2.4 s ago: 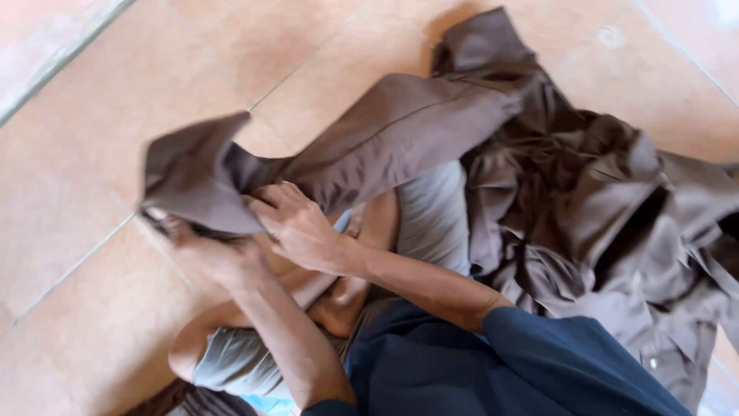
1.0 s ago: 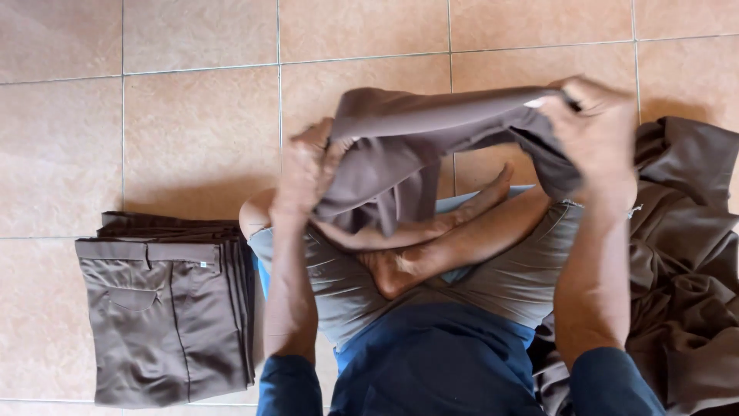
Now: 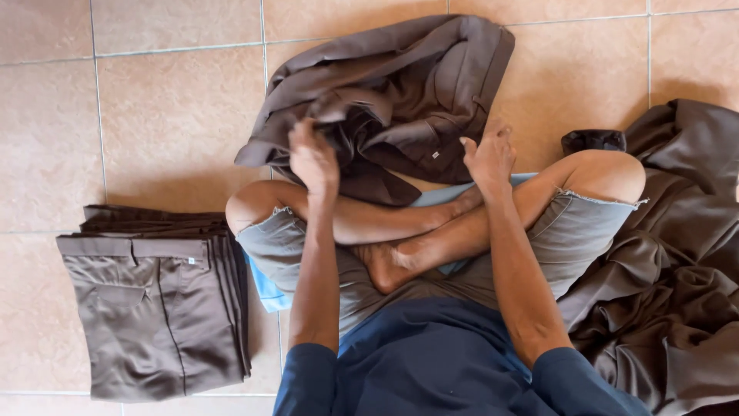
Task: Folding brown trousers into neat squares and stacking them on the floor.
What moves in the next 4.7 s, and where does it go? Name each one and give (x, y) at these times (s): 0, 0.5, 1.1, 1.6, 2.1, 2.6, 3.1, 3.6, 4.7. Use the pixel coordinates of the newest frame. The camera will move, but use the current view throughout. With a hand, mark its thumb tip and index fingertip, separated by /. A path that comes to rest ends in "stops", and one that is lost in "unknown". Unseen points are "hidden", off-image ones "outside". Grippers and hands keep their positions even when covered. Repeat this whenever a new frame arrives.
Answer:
brown trousers: (381, 98) (374, 108) (377, 118) (382, 118) (375, 111) (370, 139) (362, 136) (367, 137) (368, 158)
left hand: (318, 137)/(317, 121) (416, 186)/(422, 142) (391, 163)/(388, 155) (375, 174)/(363, 136) (430, 193)/(419, 136) (374, 179)/(378, 173) (286, 152)/(302, 156) (330, 98)/(327, 80) (443, 205)/(448, 182)
right hand: (462, 139)/(497, 123) (455, 140)/(458, 127) (432, 172)/(447, 139) (452, 149)/(462, 140) (438, 177)/(439, 188) (422, 198)/(417, 169) (471, 197)/(449, 193) (439, 222)/(426, 209) (462, 239)/(468, 214)

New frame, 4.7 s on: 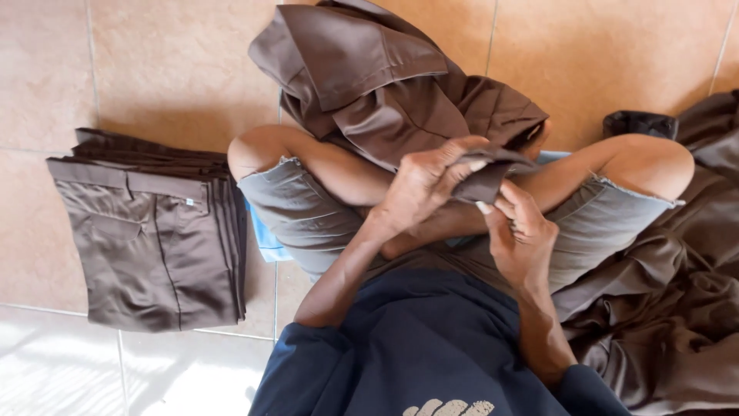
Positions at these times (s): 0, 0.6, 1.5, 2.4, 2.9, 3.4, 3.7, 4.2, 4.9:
brown trousers: (393, 104) (384, 104) (390, 97) (385, 80) outside (462, 1) (457, 2) outside (432, 17)
left hand: (474, 167)/(483, 142) (453, 160)/(455, 137) (464, 183)/(474, 148) (497, 108)/(509, 66) (266, 70)/(267, 72) (285, 74)/(284, 83) (284, 74)/(283, 82) outside (418, 89)/(426, 109)
right hand: (485, 206)/(497, 180) (451, 201)/(466, 169) (480, 185)/(490, 175) (322, 122)/(323, 93) (602, 85)/(608, 84) (486, 88)/(487, 70) (492, 70)/(486, 65) outside (453, 86)/(443, 87)

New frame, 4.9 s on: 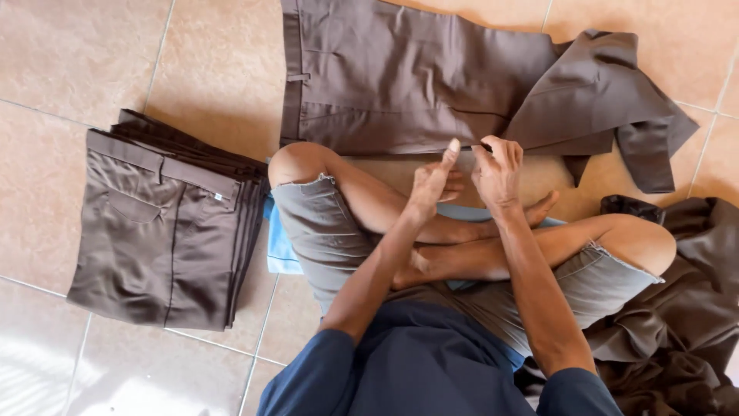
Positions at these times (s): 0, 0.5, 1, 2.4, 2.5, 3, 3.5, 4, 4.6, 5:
brown trousers: (473, 92) (454, 87) (447, 69) (423, 88) (418, 86) (428, 86) (429, 87) (428, 88) (411, 95) (411, 94)
left hand: (452, 147)/(453, 165) (357, 78)/(359, 83) outside/(319, 2) (364, 133)/(350, 95) (359, 133)/(344, 96) (414, 140)/(415, 136) (405, 145)/(413, 139) (420, 142)/(413, 118) (405, 138)/(374, 104) (419, 144)/(397, 102)
right hand: (483, 150)/(474, 149) (534, 136)/(540, 125) (639, 104)/(695, 72) (557, 150)/(573, 149) (557, 145)/(567, 151) (567, 145)/(574, 150) (562, 142)/(575, 151) (572, 137)/(579, 138) (546, 136)/(552, 137) (555, 140)/(559, 142)

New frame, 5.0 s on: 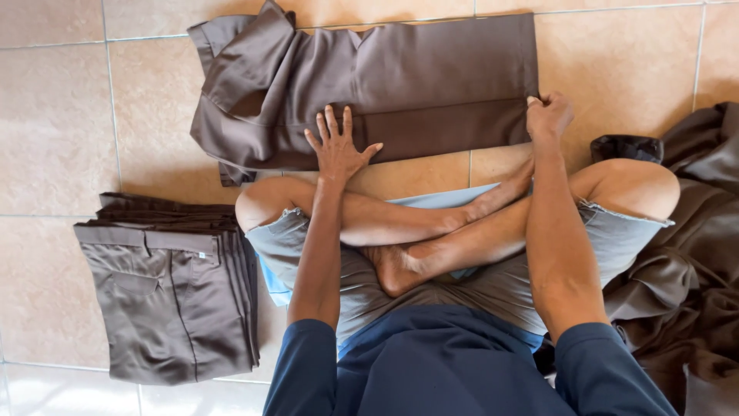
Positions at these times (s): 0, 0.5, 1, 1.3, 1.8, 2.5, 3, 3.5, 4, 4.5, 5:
brown trousers: (364, 92) (365, 89) (362, 93) (339, 93) (344, 93) (342, 103) (317, 110) (359, 94) (362, 97) (385, 98) (380, 99)
left hand: (381, 147)/(347, 108) (388, 144)/(354, 103) (383, 143)/(349, 102) (384, 144)/(349, 103) (384, 144)/(353, 105) (436, 111)/(427, 103) (335, 149)/(322, 141) (433, 136)/(421, 130) (382, 133)/(372, 128) (384, 136)/(367, 116) (429, 133)/(411, 130)
right hand: (535, 96)/(541, 97) (493, 105)/(499, 83) (528, 95)/(538, 91) (484, 95)/(487, 94) (496, 111)/(503, 114) (501, 107)/(492, 117) (420, 143)/(426, 138) (509, 130)/(525, 128) (509, 105)/(521, 105) (564, 102)/(574, 111) (556, 102)/(572, 107)

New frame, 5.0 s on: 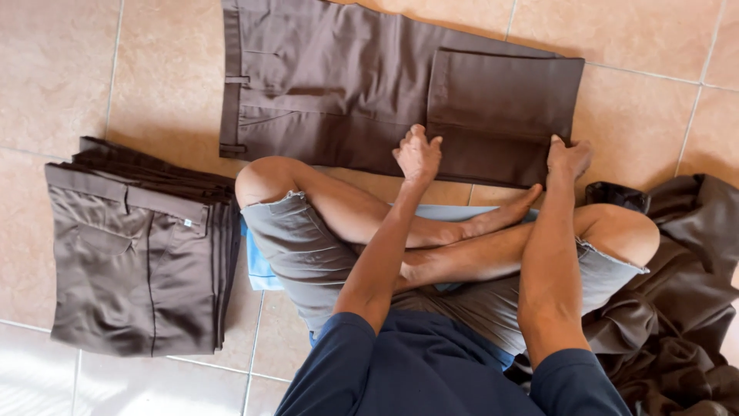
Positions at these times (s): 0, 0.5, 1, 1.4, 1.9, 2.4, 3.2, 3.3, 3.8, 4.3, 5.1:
brown trousers: (398, 98) (396, 102) (399, 94) (411, 97) (413, 93) (408, 93) (411, 105) (411, 107) (421, 105) (363, 80) (417, 84)
left hand: (442, 141)/(424, 134) (436, 142)/(430, 117) (438, 147)/(440, 124) (447, 146)/(432, 114) (443, 141)/(433, 126) (420, 131)/(412, 125) (413, 142)/(410, 122) (415, 144)/(411, 124) (414, 131)/(427, 147) (400, 149)/(411, 144) (354, 97)/(348, 102)
right hand: (559, 135)/(573, 143) (554, 118)/(604, 109) (563, 133)/(576, 130) (580, 142)/(589, 136) (576, 145)/(587, 140) (564, 129)/(583, 139) (572, 124)/(583, 127) (580, 121)/(592, 122) (515, 46)/(531, 42) (433, 103)/(453, 108) (504, 114)/(509, 112)

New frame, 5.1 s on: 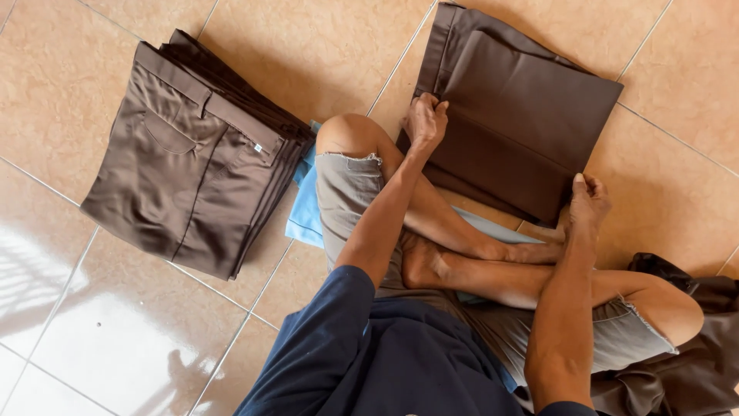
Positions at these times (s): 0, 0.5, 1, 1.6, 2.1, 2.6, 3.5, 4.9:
brown trousers: (508, 116) (506, 120) (499, 125) (498, 122) (498, 131) (525, 97) (524, 115) (532, 133)
left hand: (444, 105)/(435, 107) (425, 120)/(412, 113) (436, 132)/(449, 101) (428, 132)/(438, 99) (439, 128)/(419, 109) (649, 68)/(699, 45) (464, 180)/(447, 162) (453, 115)/(431, 101)
right hand: (579, 175)/(584, 175) (534, 160)/(566, 140) (526, 111)/(546, 84) (524, 165)/(551, 135) (527, 163)/(545, 146) unknown

